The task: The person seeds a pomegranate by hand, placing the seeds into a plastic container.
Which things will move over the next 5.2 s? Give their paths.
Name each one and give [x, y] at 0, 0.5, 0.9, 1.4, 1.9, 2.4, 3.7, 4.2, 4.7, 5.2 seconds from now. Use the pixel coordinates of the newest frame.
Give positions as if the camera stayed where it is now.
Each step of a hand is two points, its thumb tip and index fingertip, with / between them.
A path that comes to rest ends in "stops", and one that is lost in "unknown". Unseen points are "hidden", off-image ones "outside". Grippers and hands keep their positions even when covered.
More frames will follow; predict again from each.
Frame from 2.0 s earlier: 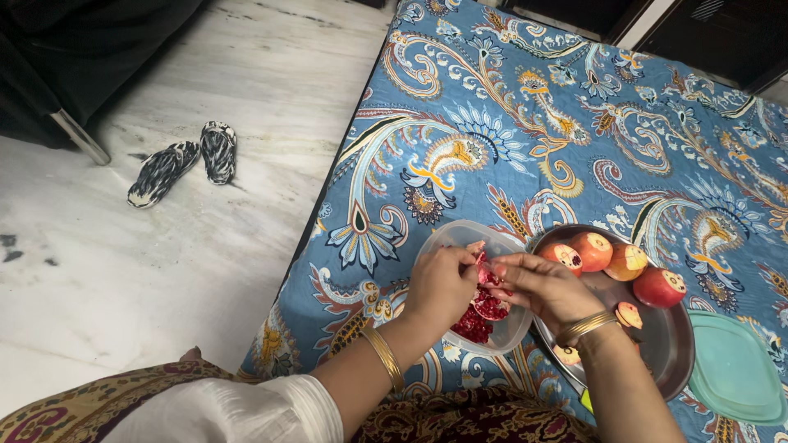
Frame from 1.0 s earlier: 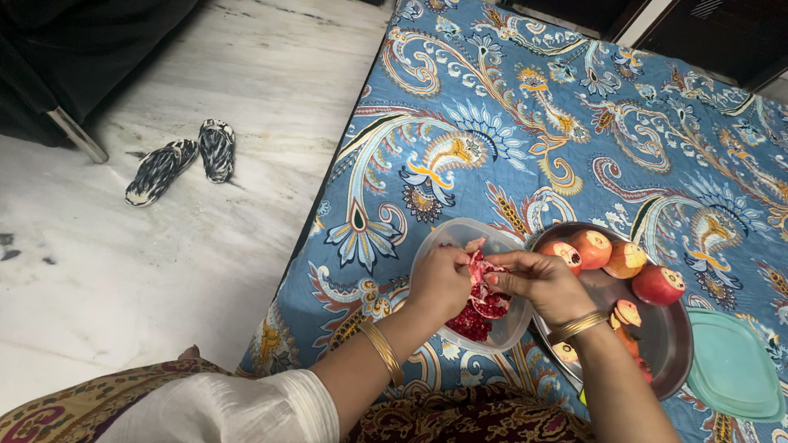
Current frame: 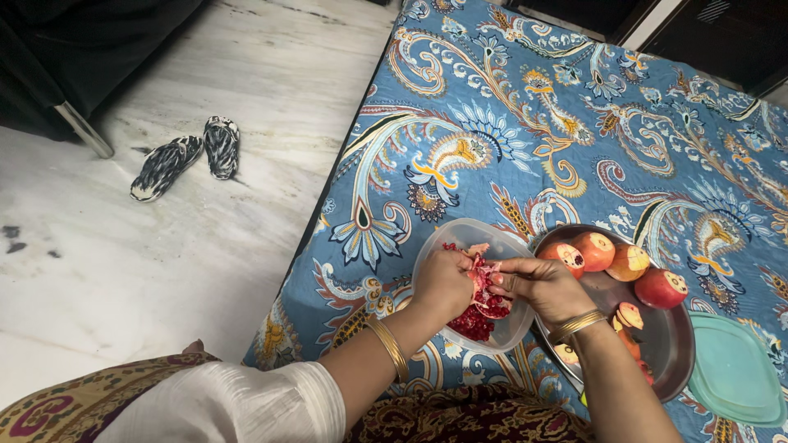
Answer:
left hand: [469, 274]/[471, 272] [486, 282]/[482, 280] [486, 275]/[483, 285] [484, 283]/[486, 287] [486, 282]/[485, 280] [490, 279]/[484, 279] [482, 272]/[481, 265] [484, 275]/[481, 269] [479, 272]/[476, 266] [488, 273]/[485, 254]
right hand: [500, 279]/[490, 270] [505, 279]/[500, 268] [511, 283]/[500, 272] [508, 283]/[501, 275] [516, 271]/[504, 269] [508, 280]/[504, 263] [515, 270]/[507, 257] [506, 278]/[507, 259] [511, 286]/[506, 257] [509, 286]/[504, 260]

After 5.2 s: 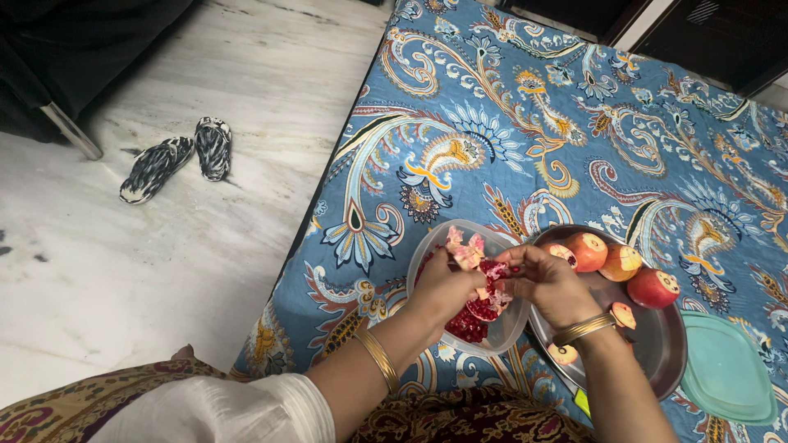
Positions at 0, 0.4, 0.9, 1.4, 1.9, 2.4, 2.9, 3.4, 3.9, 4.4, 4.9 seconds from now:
left hand: [483, 276]/[480, 256] [479, 261]/[482, 257] [473, 264]/[466, 259] [472, 267]/[466, 261] [472, 268]/[467, 260] [474, 268]/[466, 262] [476, 269]/[469, 260] [474, 271]/[462, 250] [475, 270]/[460, 251] [475, 267]/[461, 248] [485, 267]/[476, 253]
right hand: [505, 288]/[500, 262] [505, 288]/[498, 266] [492, 278]/[487, 273] [490, 277]/[484, 271] [492, 277]/[487, 274] [515, 263]/[498, 268] [506, 265]/[494, 262] [500, 272]/[496, 266] [512, 262]/[499, 263] [497, 284]/[492, 264] [507, 282]/[502, 270]

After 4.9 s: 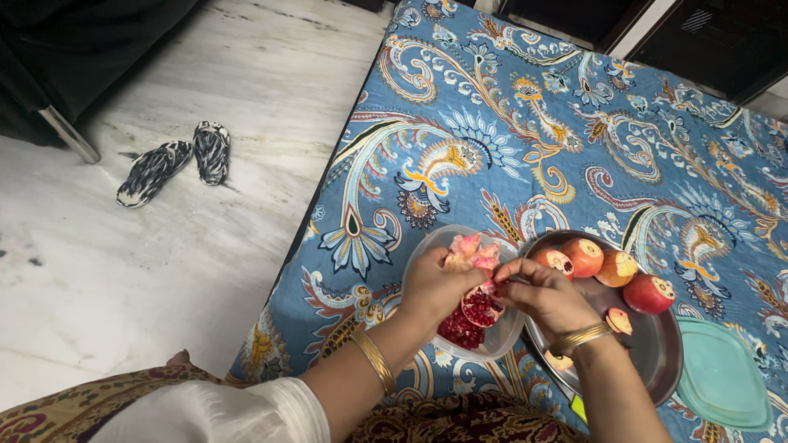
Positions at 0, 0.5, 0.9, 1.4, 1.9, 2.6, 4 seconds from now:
pomegranate piece: [473, 257] [461, 247] [462, 250] [467, 255] [478, 256] [494, 259] [480, 261]
left hand: [483, 272]/[474, 258] [471, 259]/[461, 245] [481, 271]/[458, 246] [478, 272]/[461, 254] [492, 271]/[477, 254] [491, 265]/[490, 263] [473, 275]/[479, 263]
right hand: [506, 287]/[501, 275] [516, 277]/[509, 272] [518, 265]/[503, 272] [517, 275]/[506, 271] [505, 284]/[499, 273] [499, 282]/[503, 267] [498, 269]/[491, 264]

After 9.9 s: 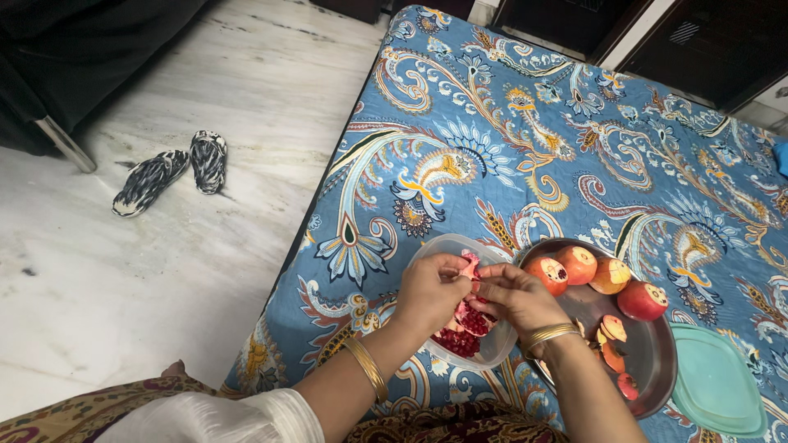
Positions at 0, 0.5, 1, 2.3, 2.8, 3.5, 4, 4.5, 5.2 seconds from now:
pomegranate piece: [469, 268] [471, 268] [472, 270] [471, 274] [472, 278] [470, 276] [470, 281] [469, 285] [472, 277]
right hand: [481, 286]/[479, 275] [483, 289]/[482, 277] [490, 284]/[482, 281] [489, 288]/[481, 283] [488, 289]/[481, 282] [477, 286]/[480, 273] [494, 288]/[481, 272] [485, 288]/[479, 276] [500, 276]/[491, 267]

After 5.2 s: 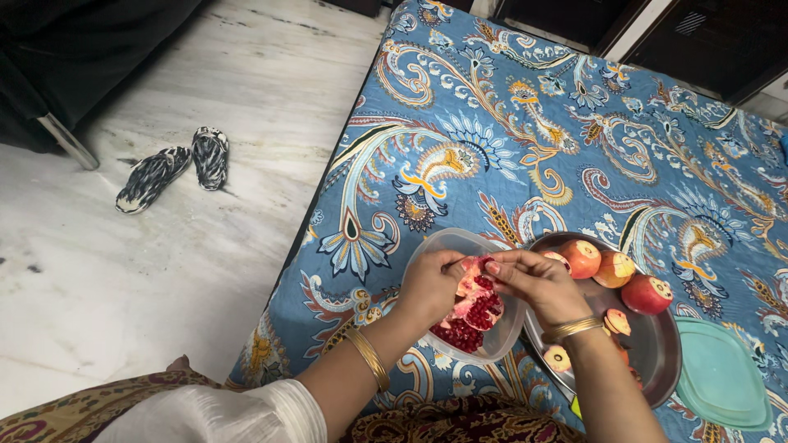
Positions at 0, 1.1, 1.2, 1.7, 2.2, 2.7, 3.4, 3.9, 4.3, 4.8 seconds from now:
left hand: [468, 263]/[468, 262] [474, 285]/[466, 262] [475, 285]/[465, 261] [470, 285]/[465, 262] [466, 279]/[460, 257] [472, 277]/[466, 255] [474, 268]/[469, 264] [472, 264]/[463, 258] stops
right hand: [502, 269]/[493, 260] [492, 274]/[483, 272] [497, 274]/[490, 270] [500, 271]/[490, 265] [508, 267]/[495, 266] [496, 272]/[494, 261] [492, 273]/[486, 267] [504, 280]/[490, 264] [513, 271]/[498, 262] [523, 259]/[507, 267]

